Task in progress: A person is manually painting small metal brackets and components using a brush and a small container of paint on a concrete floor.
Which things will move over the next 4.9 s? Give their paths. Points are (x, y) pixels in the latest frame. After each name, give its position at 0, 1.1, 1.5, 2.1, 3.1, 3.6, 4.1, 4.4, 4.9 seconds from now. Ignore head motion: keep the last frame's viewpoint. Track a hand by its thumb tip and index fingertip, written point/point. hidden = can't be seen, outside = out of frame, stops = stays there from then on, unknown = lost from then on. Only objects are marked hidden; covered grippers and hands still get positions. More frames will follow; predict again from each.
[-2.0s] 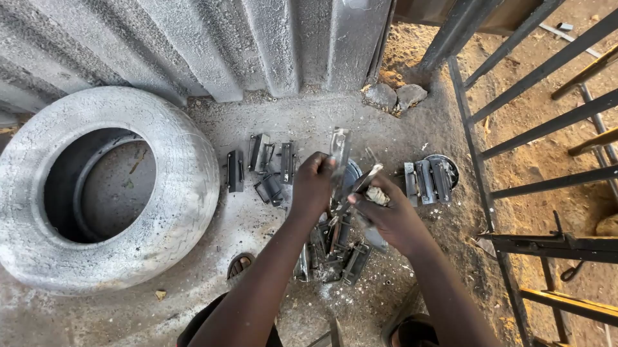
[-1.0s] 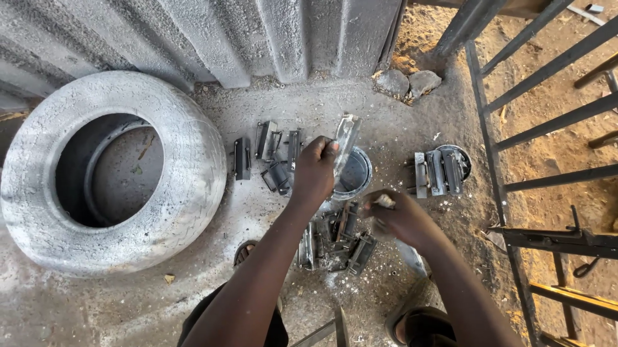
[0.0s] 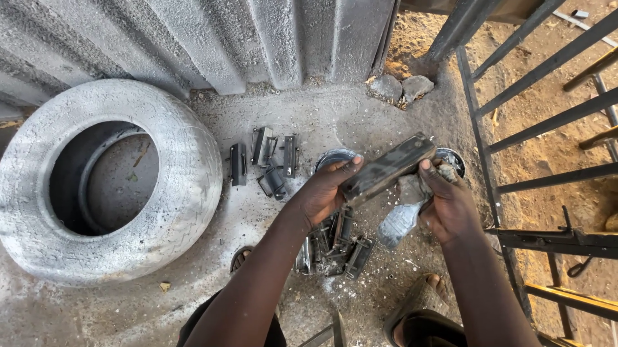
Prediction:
long metal hinge bracket with holes: (388, 169) (396, 171) (346, 134) (321, 134) (320, 130) (297, 128) (317, 132) (335, 141) (358, 148)
paint brush with rag-wrapped handle: (417, 198) (419, 202) (417, 188) (368, 176) (351, 168) (367, 175) (418, 158) (408, 141) (402, 139)
left hand: (362, 157)/(373, 174) (368, 177)/(369, 189) (324, 148)/(328, 154) (302, 141)/(307, 156) (285, 134)/(286, 137) (292, 138)/(290, 136) (293, 138)/(300, 141) (311, 137)/(308, 138) (336, 146)/(339, 145)
right hand: (429, 180)/(430, 183) (433, 173)/(425, 178) (441, 164)/(429, 185) (369, 188)/(362, 172) (354, 164)/(355, 170) (386, 170)/(380, 180) (458, 149)/(434, 146) (456, 125)/(411, 141) (409, 140)/(413, 138)

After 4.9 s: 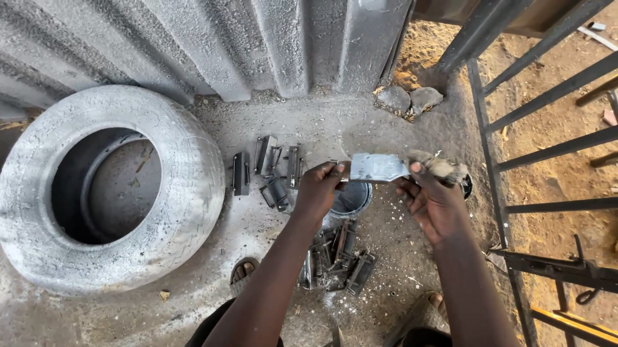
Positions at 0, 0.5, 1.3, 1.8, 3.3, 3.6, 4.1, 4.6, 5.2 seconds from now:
long metal hinge bracket with holes: (361, 171) (355, 165) (359, 158) (361, 158) (361, 168) (360, 167) (356, 161) (357, 155) (359, 171)
paint brush with rag-wrapped handle: (408, 168) (413, 165) (456, 160) (431, 160) (402, 163) (403, 163) (429, 160) (450, 154) (462, 160)
left hand: (339, 168)/(342, 166) (328, 164)/(327, 159) (320, 160)/(319, 155) (326, 159)/(324, 153) (339, 163)/(337, 160) (339, 163)/(339, 159) (332, 159)/(331, 154) (332, 160)/(329, 151) (334, 174)/(338, 168)
right hand: (415, 170)/(419, 167) (412, 166)/(422, 155) (450, 159)/(463, 150) (430, 158)/(439, 147) (402, 167)/(408, 153) (404, 162)/(409, 149) (426, 157)/(437, 146) (442, 151)/(461, 143) (461, 152)/(461, 151)

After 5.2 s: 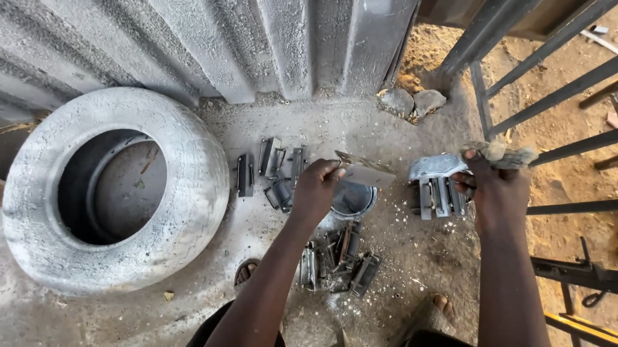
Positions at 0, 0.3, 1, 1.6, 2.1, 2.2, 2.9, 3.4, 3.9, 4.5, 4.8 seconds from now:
long metal hinge bracket with holes: (365, 172) (343, 164) (322, 139) (321, 139) (338, 147) (343, 150) (368, 169) (358, 167) (366, 170) (364, 174) (359, 167)
paint brush with rag-wrapped handle: (468, 161) (440, 168) (363, 185) (356, 184) (415, 173) (432, 166) (429, 157) (425, 151) (406, 145) (414, 154) (439, 164)
left hand: (339, 175)/(344, 169) (320, 167)/(323, 166) (302, 148)/(305, 145) (297, 147)/(297, 142) (310, 148)/(313, 143) (315, 150)/(318, 145) (340, 162)/(347, 161) (331, 158)/(337, 156) (336, 157)/(342, 155) (338, 163)/(345, 161) (327, 158)/(330, 154)
right hand: (468, 153)/(468, 152) (433, 166)/(440, 158) (359, 185)/(364, 187) (356, 185)/(359, 185) (426, 166)/(427, 165) (451, 165)/(451, 164) (445, 159)/(446, 162) (437, 153)/(440, 152) (419, 147)/(424, 147) (413, 153)/(415, 140) (445, 161)/(451, 153)

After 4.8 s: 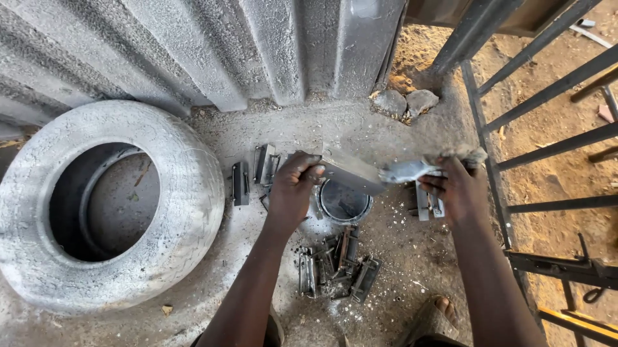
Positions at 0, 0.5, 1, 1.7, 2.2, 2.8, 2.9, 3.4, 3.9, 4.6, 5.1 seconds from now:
long metal hinge bracket with holes: (351, 173) (344, 163) (370, 196) (356, 183) (342, 167) (355, 177) (351, 176) (338, 171) (336, 198) (345, 203) (344, 206)
paint brush with rag-wrapped handle: (432, 167) (442, 162) (413, 144) (405, 161) (432, 165) (390, 159) (388, 162) (408, 168) (346, 205) (360, 201) (354, 208)
left hand: (319, 165)/(322, 160) (311, 160)/(314, 157) (355, 187)/(362, 188) (338, 176)/(338, 176) (313, 165)/(315, 161) (321, 171)/(320, 168) (319, 170)/(316, 166) (310, 169)/(304, 172) (333, 185)/(327, 190) (338, 186)/(336, 188) (345, 207)/(344, 200)
right hand: (437, 163)/(443, 155) (448, 160)/(453, 152) (422, 143)/(426, 122) (405, 158)/(408, 144) (435, 165)/(437, 153) (392, 158)/(396, 144) (395, 165)/(397, 155) (400, 182)/(401, 153) (345, 201)/(346, 196) (360, 194)/(361, 194) (355, 211)/(359, 205)

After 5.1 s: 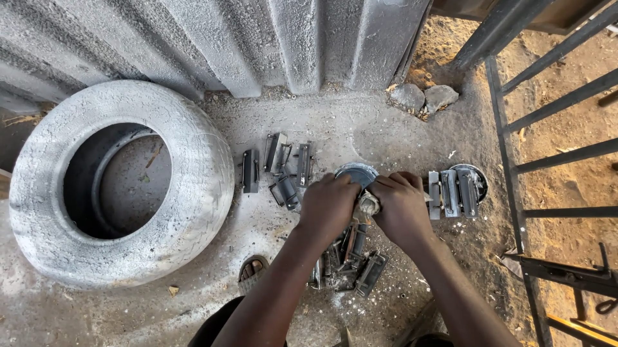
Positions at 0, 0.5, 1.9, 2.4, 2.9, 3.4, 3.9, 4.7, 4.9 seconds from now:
long metal hinge bracket with holes: (357, 200) (335, 193) (334, 140) (342, 153) (343, 157) (366, 169) (367, 181) (368, 169) (365, 172)
paint brush with rag-wrapped handle: (368, 203) (430, 175) (359, 182) (372, 178) (416, 174) (406, 175) (397, 176) (398, 169) (392, 172)
left hand: (358, 201)/(357, 194) (330, 192)/(328, 206) (302, 156)/(306, 157) (311, 163)/(314, 166) (311, 161)/(313, 166) (334, 178)/(334, 183) (347, 189)/(346, 191) (340, 180)/(342, 182) (340, 181)/(343, 183)
right hand: (369, 206)/(373, 200) (413, 176)/(419, 175) (350, 183)/(359, 185) (375, 171)/(375, 181) (418, 172)/(421, 175) (420, 159)/(418, 170) (403, 161)/(406, 172) (413, 159)/(414, 162) (402, 162)/(404, 162)

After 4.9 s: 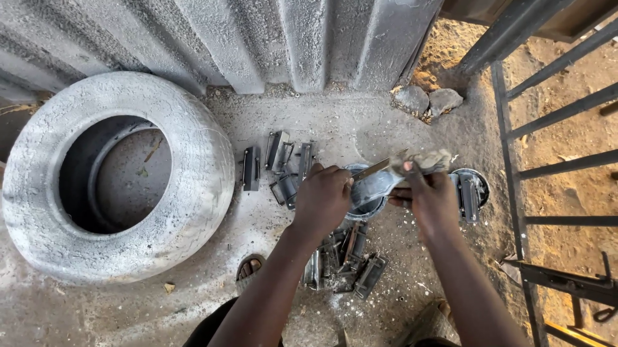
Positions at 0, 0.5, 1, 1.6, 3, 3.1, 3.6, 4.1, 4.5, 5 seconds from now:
paint brush with rag-wrapped handle: (400, 173) (456, 162) (463, 166) (476, 162) (428, 160) (414, 162) (428, 158) (401, 163) (478, 146) (453, 154)
left hand: (346, 182)/(348, 184) (340, 192)/(348, 178) (336, 187)/(344, 185) (331, 182)/(340, 177) (343, 167)/(348, 170) (343, 168)/(347, 170) (341, 164)/(348, 165) (340, 167)/(344, 167) (339, 166)/(327, 181) (339, 164)/(344, 170)
right hand: (410, 164)/(411, 164) (467, 152)/(465, 150) (478, 153)/(478, 153) (492, 152)/(495, 148) (441, 165)/(448, 147) (423, 166)/(431, 144) (435, 157)/(439, 148) (398, 173)/(411, 159) (483, 149)/(490, 141) (457, 160)/(462, 153)

